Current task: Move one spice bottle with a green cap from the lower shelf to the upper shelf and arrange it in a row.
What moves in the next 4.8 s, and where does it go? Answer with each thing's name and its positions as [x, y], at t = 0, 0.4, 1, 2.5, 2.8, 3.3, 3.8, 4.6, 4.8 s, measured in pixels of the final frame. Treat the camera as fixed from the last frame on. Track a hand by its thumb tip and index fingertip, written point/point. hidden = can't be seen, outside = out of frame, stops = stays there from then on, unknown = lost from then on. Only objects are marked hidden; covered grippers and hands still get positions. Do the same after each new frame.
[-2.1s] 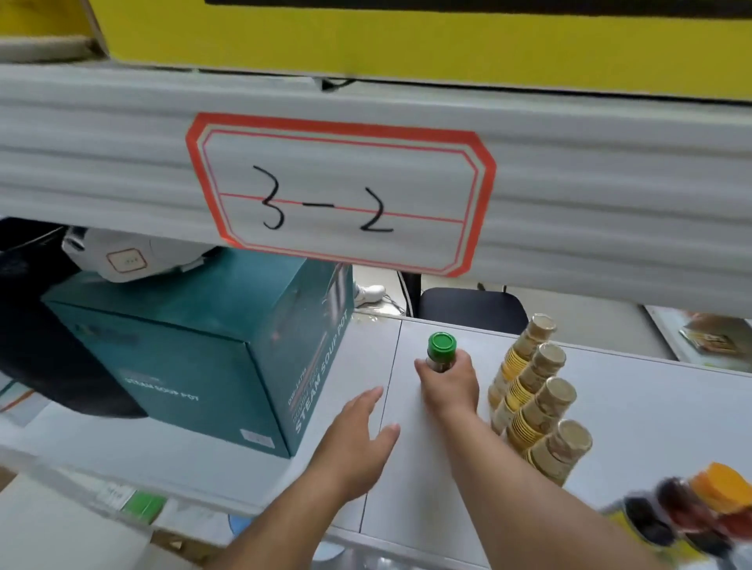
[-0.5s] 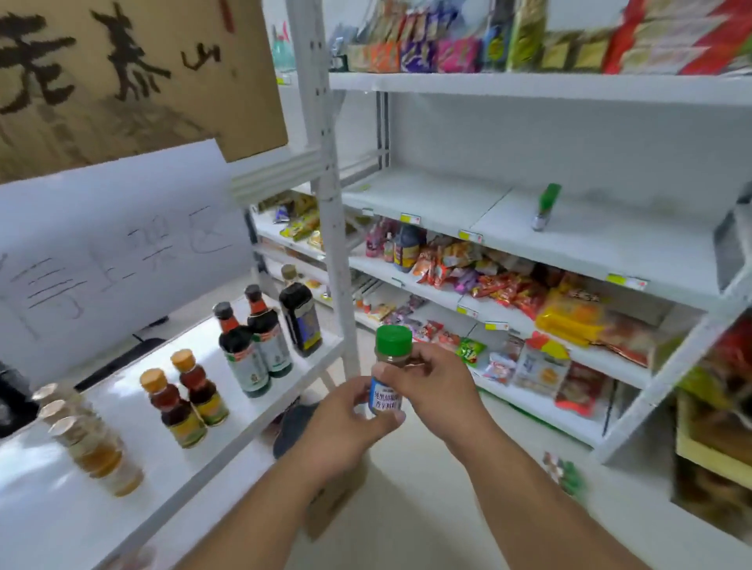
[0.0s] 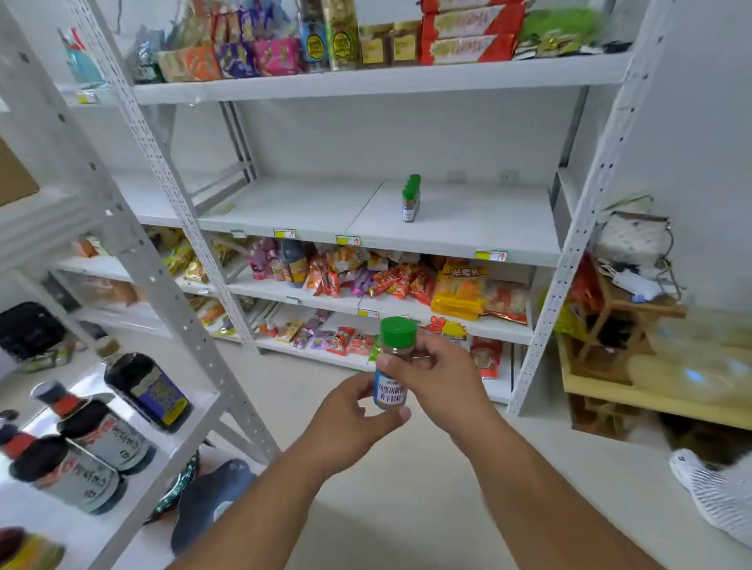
green-capped spice jar: [394, 362] [381, 309] [382, 252] [402, 212] [405, 216] [406, 220] [406, 214] stops
left hand: [405, 408]/[397, 386] [388, 339]/[384, 322] [388, 274]/[387, 265] [400, 226]/[401, 218] [400, 229]/[400, 222] [388, 224]/[392, 221] [394, 224]/[405, 220] [395, 223]/[395, 217] [387, 220]/[384, 210]
right hand: [383, 359]/[389, 349] [369, 302]/[375, 296] [371, 243]/[378, 239] [396, 213]/[403, 209] [398, 217]/[404, 212] [415, 223]/[417, 224] [412, 219]/[407, 218] [410, 217]/[414, 218] [405, 216]/[412, 216]

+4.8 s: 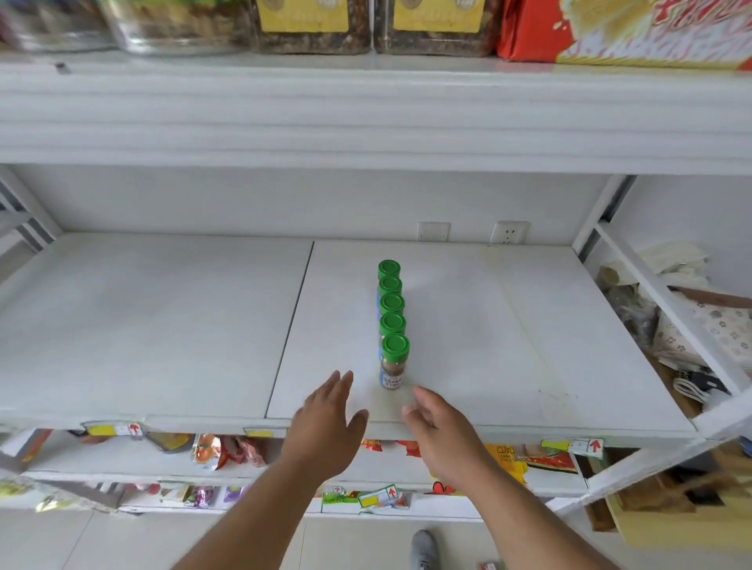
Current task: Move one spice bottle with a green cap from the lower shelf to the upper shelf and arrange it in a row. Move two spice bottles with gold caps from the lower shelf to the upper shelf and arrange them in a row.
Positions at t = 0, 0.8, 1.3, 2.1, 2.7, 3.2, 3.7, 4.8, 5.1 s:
left hand: [364, 406]/[347, 367] outside unknown
right hand: [406, 402]/[413, 379] outside unknown

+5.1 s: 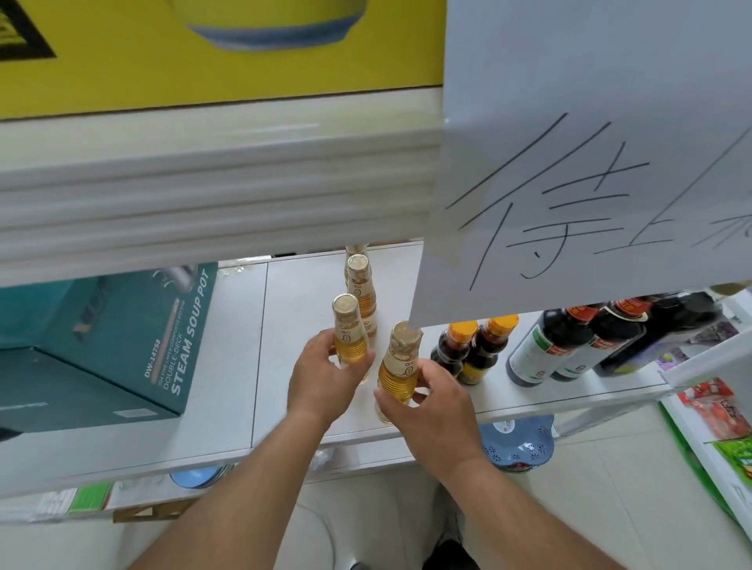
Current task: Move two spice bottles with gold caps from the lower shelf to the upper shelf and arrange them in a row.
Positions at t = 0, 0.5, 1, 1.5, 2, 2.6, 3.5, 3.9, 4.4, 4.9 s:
gold-capped bottle: [398, 370] [481, 427] outside outside outside outside outside outside outside outside
gold-capped bottle: [350, 336] [389, 397] [689, 532] outside outside outside outside outside outside outside
left hand: [372, 347]/[352, 330] [412, 417]/[397, 380] outside/[716, 548] outside outside outside outside outside outside outside
right hand: [376, 385]/[394, 370] [447, 439]/[475, 433] outside outside outside outside outside outside outside outside

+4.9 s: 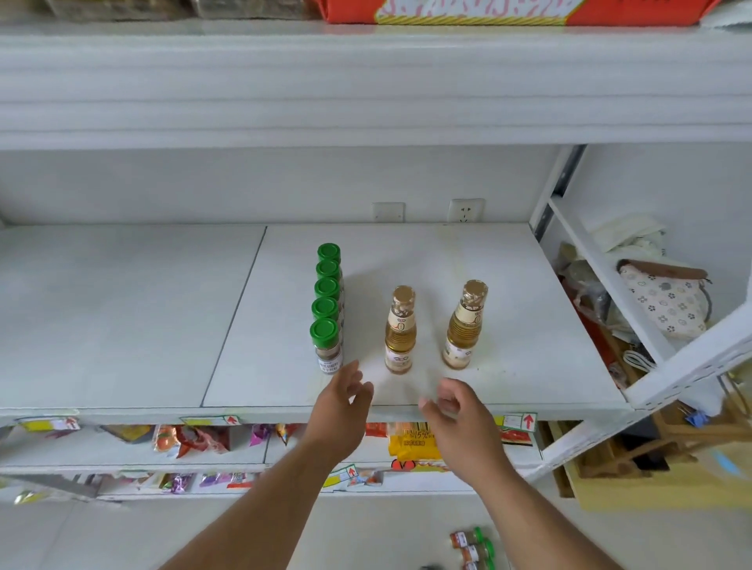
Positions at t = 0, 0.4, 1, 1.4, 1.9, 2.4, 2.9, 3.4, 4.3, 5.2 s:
gold-capped bottle: [464, 326] [464, 326] [464, 326] [464, 326] [464, 326] [464, 326] [464, 326] [464, 326] [444, 327] [397, 333]
gold-capped bottle: [401, 330] [401, 330] [400, 330] [393, 306] [393, 271] [391, 267] [392, 267] [391, 253] stops
left hand: [368, 381]/[358, 359] [354, 366]/[362, 366] [383, 363]/[402, 338] [386, 335]/[383, 309] [387, 298]/[376, 282] [388, 291]/[380, 275] [388, 290]/[378, 273] [399, 331]/[391, 311] [421, 365]/[439, 331] [385, 374]/[391, 333]
right hand: [422, 396]/[433, 384] [424, 364]/[419, 359] [418, 352]/[411, 335] [403, 337]/[403, 315] [404, 291]/[407, 279] [403, 285]/[406, 273] [403, 281]/[406, 270] [412, 331]/[414, 316] [461, 363]/[445, 329] [416, 374]/[405, 345]

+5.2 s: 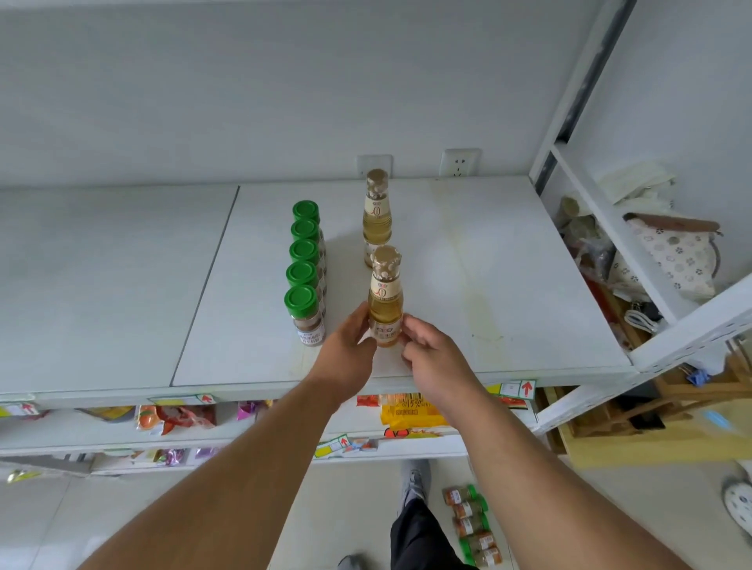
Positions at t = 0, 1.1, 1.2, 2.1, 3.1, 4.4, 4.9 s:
gold-capped bottle: [385, 299] [381, 261] [382, 259] [382, 254] [382, 254] hidden hidden
left hand: [372, 344]/[377, 298] [372, 298]/[368, 263] [371, 295]/[369, 259] [378, 342]/[364, 310] outside unknown
right hand: [405, 341]/[393, 311] [395, 281]/[391, 264] [395, 277]/[391, 260] [388, 320]/[391, 305] outside unknown

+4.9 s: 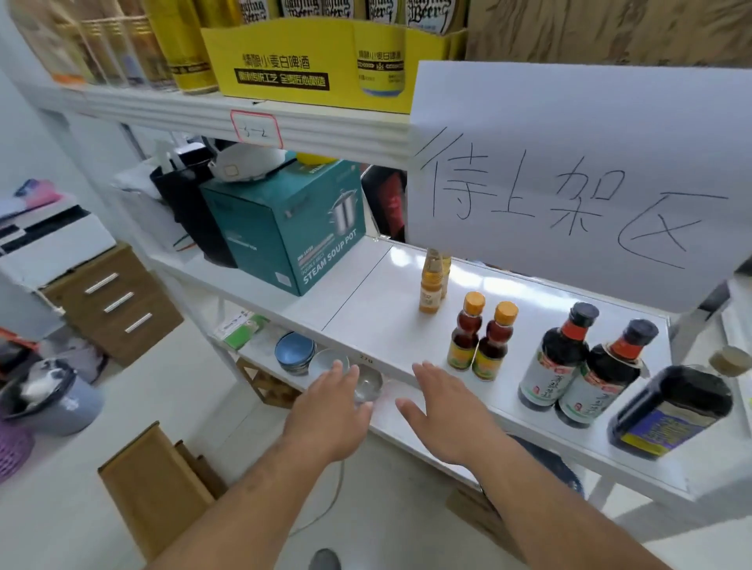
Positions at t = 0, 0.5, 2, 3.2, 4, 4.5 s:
gold-capped bottle: [431, 283] [431, 283] [419, 290] [411, 358] outside hidden
gold-capped bottle: [443, 270] [443, 270] [443, 270] [375, 316] outside hidden
left hand: [371, 396]/[354, 357] [340, 333]/[338, 308] [422, 279]/[419, 261] [375, 330]/[388, 319] outside unknown
right hand: [401, 393]/[416, 358] [366, 331]/[395, 316] [401, 290]/[415, 296] [386, 352]/[404, 356] outside unknown

